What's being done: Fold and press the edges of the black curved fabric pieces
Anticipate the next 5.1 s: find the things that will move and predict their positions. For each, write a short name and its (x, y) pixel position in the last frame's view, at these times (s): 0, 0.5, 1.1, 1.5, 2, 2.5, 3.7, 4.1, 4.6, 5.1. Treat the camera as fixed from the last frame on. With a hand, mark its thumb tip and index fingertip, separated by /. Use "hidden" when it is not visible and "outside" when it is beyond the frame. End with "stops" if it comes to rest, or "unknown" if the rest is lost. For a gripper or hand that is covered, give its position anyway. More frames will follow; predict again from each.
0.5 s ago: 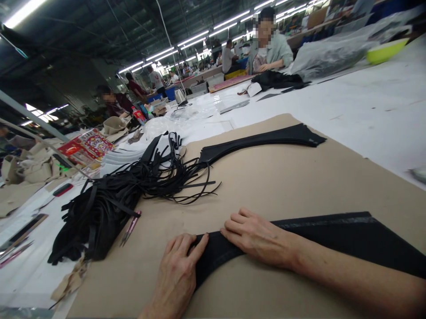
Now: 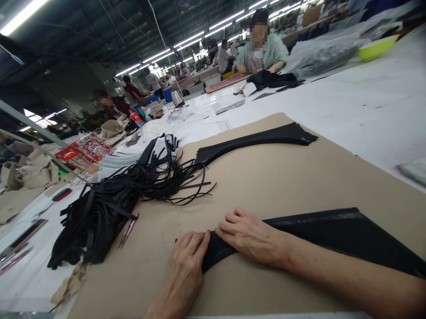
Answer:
black curved fabric piece: (252, 236) (253, 235) (256, 234) (257, 233) (258, 232) (256, 235) (258, 236) (260, 237) (263, 236) (267, 235)
left hand: (196, 249)/(210, 234) (205, 248)/(216, 227) (211, 250)/(227, 230) (214, 245)/(229, 230) (200, 247)/(217, 231) (239, 243)/(247, 223) (270, 237)/(282, 223) (267, 240)/(283, 224) (270, 238)/(290, 223) (278, 237)/(295, 222)
right hand: (225, 240)/(224, 239) (224, 238)/(226, 239) (248, 233)/(250, 234) (252, 234)/(252, 233) (254, 232)/(254, 233) (256, 231)/(261, 234) (293, 229)/(293, 228) (311, 227)/(313, 227) (335, 225)/(328, 223) (359, 229)/(336, 221)

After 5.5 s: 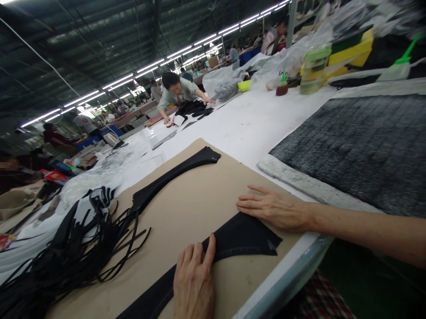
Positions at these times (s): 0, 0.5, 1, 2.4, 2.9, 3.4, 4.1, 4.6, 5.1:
black curved fabric piece: (182, 272) (180, 273) (185, 271) (209, 247) (209, 246) (201, 255) (180, 274) stops
left hand: (198, 264)/(213, 235) (199, 265)/(215, 236) (200, 265)/(214, 236) (239, 212)/(243, 217) (239, 219)/(245, 215) (237, 226)/(241, 211) (201, 248)/(212, 234) (212, 255)/(211, 240) (162, 299)/(164, 277)
right hand: (255, 213)/(238, 213) (243, 232)/(224, 228) (257, 219)/(241, 216) (259, 226)/(249, 221) (259, 226)/(249, 221) (261, 220)/(251, 222) (241, 227)/(222, 227) unknown

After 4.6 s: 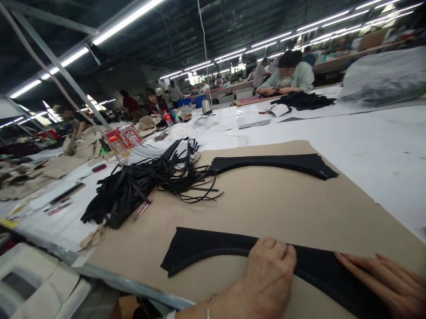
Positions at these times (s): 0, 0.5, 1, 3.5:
black curved fabric piece: (248, 245) (247, 247) (249, 248) (262, 159)
left hand: (293, 268)/(297, 254) (228, 252)/(233, 238) (233, 252)/(242, 236) (217, 154)/(214, 155)

